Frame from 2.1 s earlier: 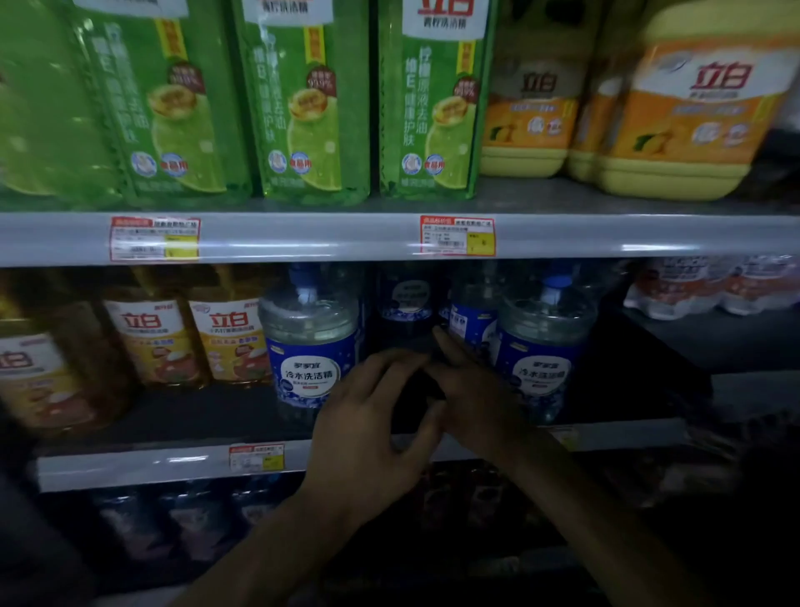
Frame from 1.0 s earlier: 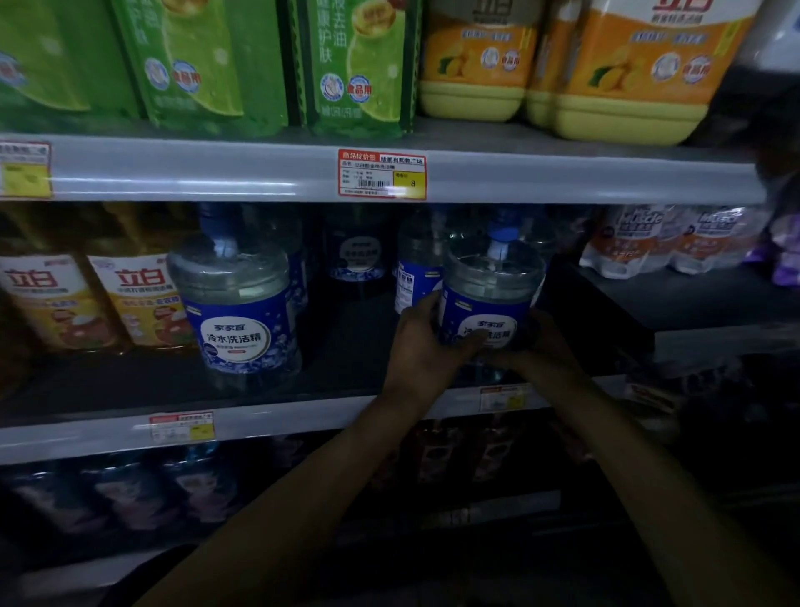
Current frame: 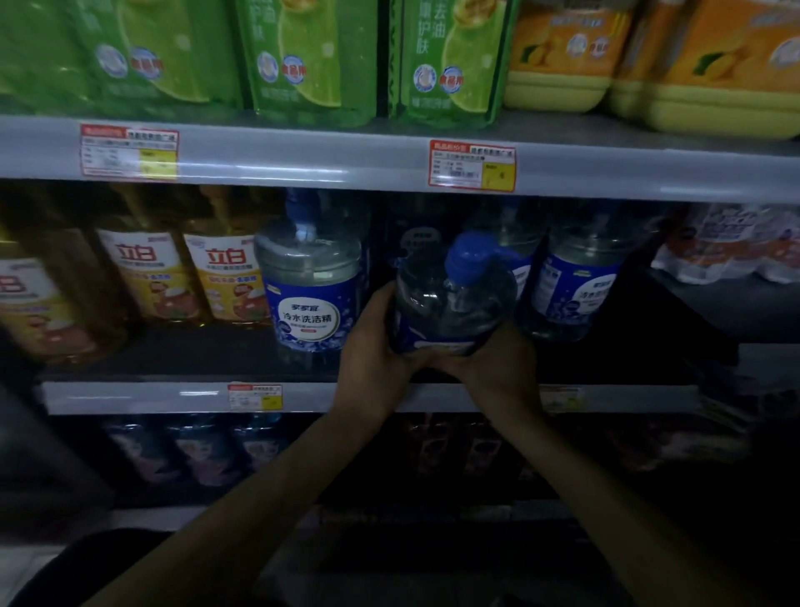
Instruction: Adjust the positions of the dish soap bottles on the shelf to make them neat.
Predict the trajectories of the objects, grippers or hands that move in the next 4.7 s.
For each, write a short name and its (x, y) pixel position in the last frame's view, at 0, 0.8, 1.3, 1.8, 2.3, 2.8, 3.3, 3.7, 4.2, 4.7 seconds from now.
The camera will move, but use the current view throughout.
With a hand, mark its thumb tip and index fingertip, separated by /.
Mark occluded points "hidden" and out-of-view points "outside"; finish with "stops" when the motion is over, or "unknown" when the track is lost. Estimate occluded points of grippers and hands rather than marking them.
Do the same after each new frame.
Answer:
clear pump soap bottle with blue label: (452, 304) (426, 288) (426, 289) (420, 282) (412, 270) (412, 261) stops
left hand: (445, 345)/(405, 285) (426, 313)/(396, 269) (420, 339)/(408, 301) (420, 327)/(399, 293) (418, 314)/(390, 281) (413, 295)/(389, 277) (418, 290)/(417, 287) (430, 358)/(409, 316) (404, 346)/(390, 321) (408, 353)/(395, 323)
right hand: (412, 355)/(468, 301) (409, 336)/(449, 292) (440, 360)/(460, 304) (433, 352)/(443, 306) (423, 345)/(433, 286) (420, 341)/(436, 281) (407, 328)/(416, 295) (381, 385)/(403, 303) (382, 351)/(398, 294) (388, 350)/(399, 293)

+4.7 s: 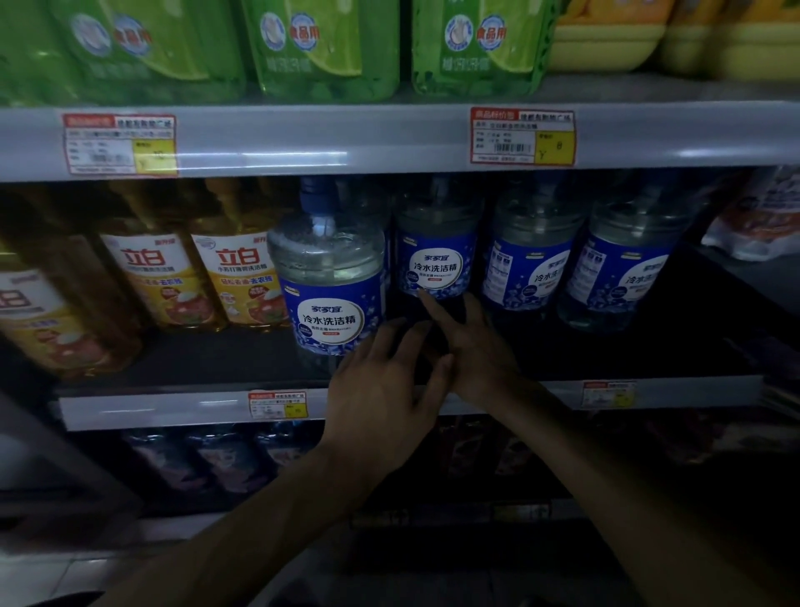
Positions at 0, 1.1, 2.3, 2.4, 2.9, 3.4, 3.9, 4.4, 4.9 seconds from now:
clear pump soap bottle with blue label: (530, 262) (528, 255) (518, 286) (525, 285) (589, 313) (727, 299) (733, 284) (704, 287) (698, 298)
left hand: (444, 356)/(426, 322) (543, 289)/(497, 255) (542, 326)/(501, 269) (545, 339)/(505, 269) (612, 374)/(579, 275) (735, 360)/(706, 270) (791, 326)/(691, 259) (717, 314)/(667, 256) (646, 329)/(628, 291)
right hand: (417, 349)/(425, 287) (544, 316)/(545, 278) (520, 357)/(549, 281) (518, 361)/(557, 274) (558, 358)/(635, 289) (706, 349)/(767, 285) (706, 350)/(731, 288) (688, 341)/(718, 277) (676, 355)/(712, 328)

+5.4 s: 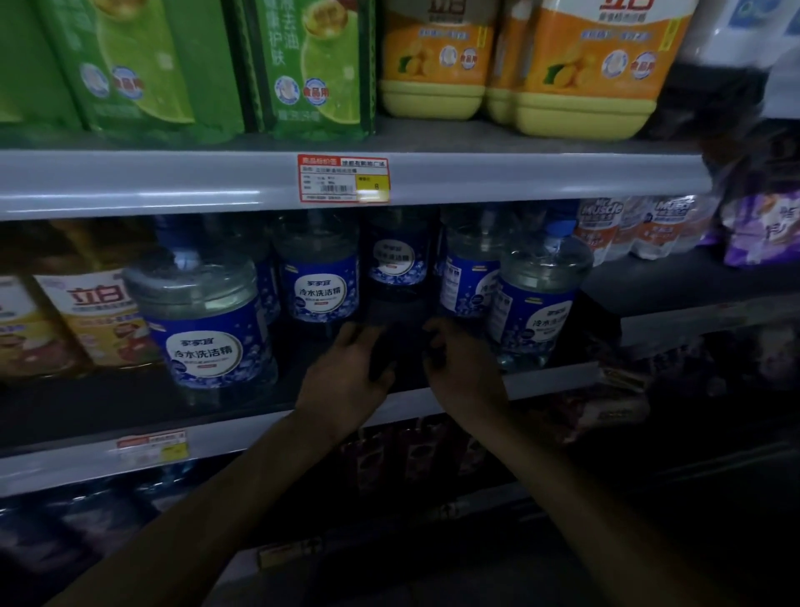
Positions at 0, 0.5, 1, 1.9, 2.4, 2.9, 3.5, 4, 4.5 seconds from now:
left hand: (392, 363)/(386, 325) (371, 376)/(363, 341) (356, 389)/(343, 370) (360, 386)/(345, 366) (363, 384)/(346, 362) (360, 379)/(344, 359) (385, 343)/(364, 301) (502, 335)/(468, 287) (542, 322)/(500, 283)
right hand: (431, 351)/(424, 324) (387, 344)/(407, 302) (366, 324)/(412, 283) (370, 316)/(388, 285) (370, 316)/(379, 290) (375, 332)/(387, 303) (417, 349)/(429, 303) (547, 304)/(558, 307) (563, 301)/(547, 293)

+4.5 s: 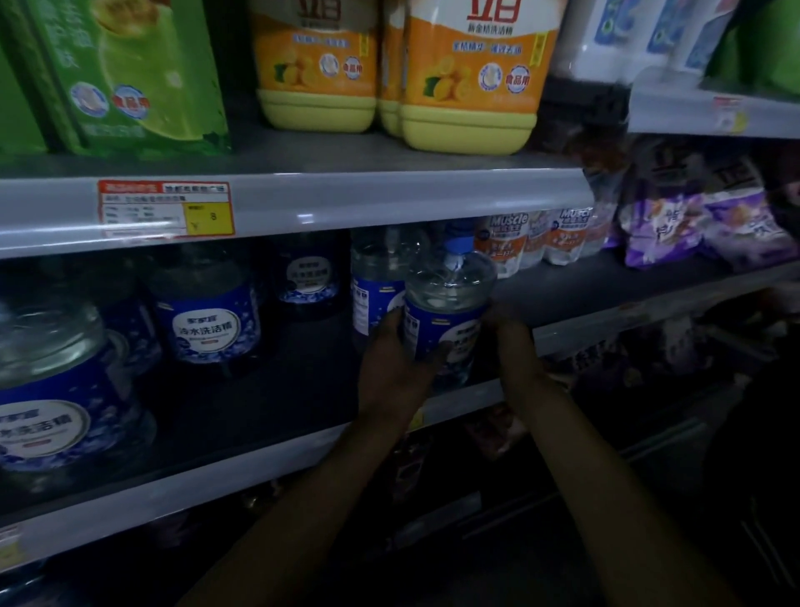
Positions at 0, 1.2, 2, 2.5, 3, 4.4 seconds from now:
clear pump soap bottle with blue label: (446, 315) (349, 336) (304, 325) (303, 328) (304, 304) (303, 294)
left hand: (452, 342)/(411, 303) (346, 388)/(313, 327) (300, 341)/(272, 302) (286, 369)/(277, 346) (298, 346)/(289, 329) (300, 379)/(282, 318)
right hand: (474, 318)/(460, 309) (315, 398)/(379, 311) (291, 373)/(335, 308) (326, 397)/(337, 353) (318, 388)/(325, 329) (309, 387)/(318, 316)

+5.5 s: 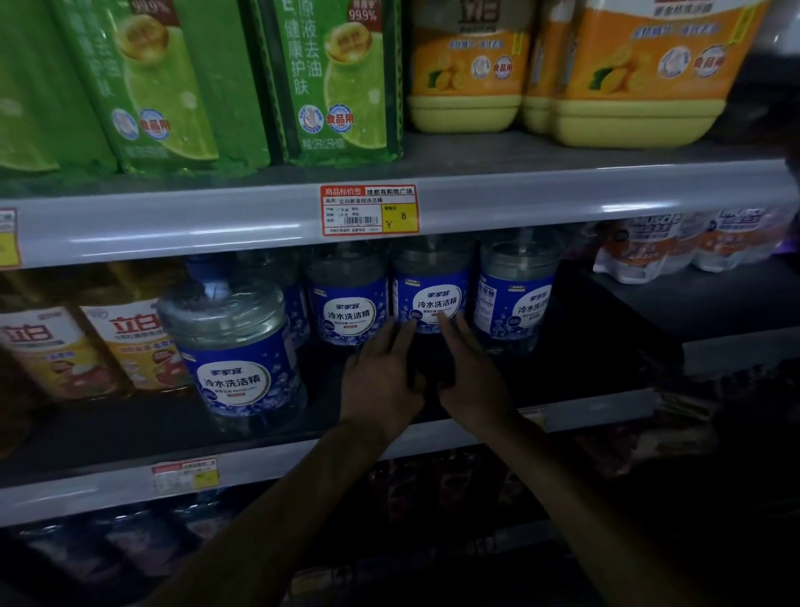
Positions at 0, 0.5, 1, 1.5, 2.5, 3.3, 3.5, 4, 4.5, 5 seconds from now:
clear pump soap bottle with blue label: (432, 287) (449, 288) stops
clear pump soap bottle with blue label: (515, 293) (515, 293) (515, 293) (520, 284) (420, 337) (408, 340) stops
left hand: (422, 375)/(409, 314) (414, 387)/(392, 321) (478, 356)/(463, 317) (516, 322)/(496, 287) (410, 367)/(381, 341) (432, 408)/(389, 349) (491, 433)/(459, 370) (531, 384)/(515, 341) (528, 376)/(508, 350) (528, 367)/(503, 356)
right hand: (438, 381)/(444, 310) (428, 386)/(431, 320) (525, 340)/(536, 327) (518, 334)/(526, 288) (399, 382)/(455, 312) (425, 419)/(465, 328) (474, 419)/(499, 333) (549, 375)/(553, 345) (501, 334)/(518, 302) (503, 322)/(516, 291)

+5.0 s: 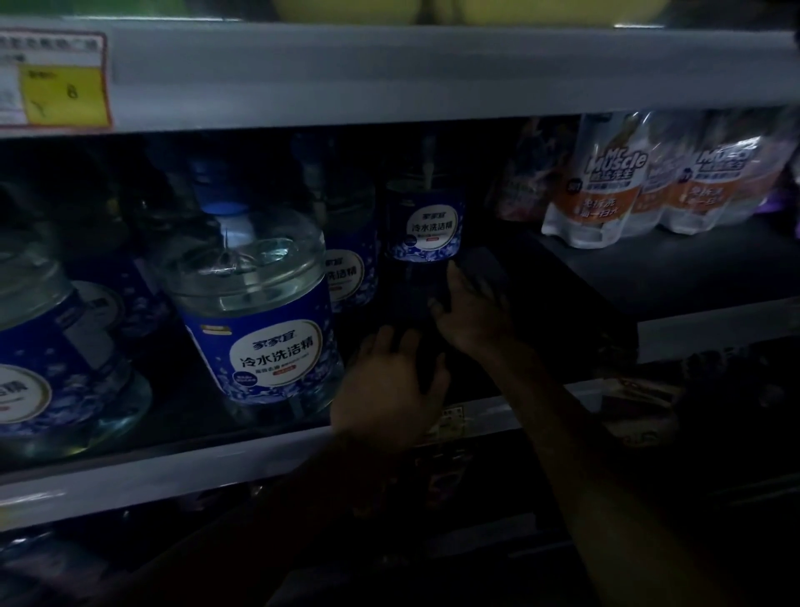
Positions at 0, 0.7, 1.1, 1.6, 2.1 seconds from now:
left hand: (442, 356)/(421, 340) (440, 366)/(425, 337) (425, 389)/(427, 337) (248, 387)/(241, 307) (253, 355)/(210, 304)
right hand: (432, 297)/(452, 259) (425, 302)/(428, 268) (442, 319)/(452, 284) (311, 392)/(335, 303) (259, 392)/(295, 306)

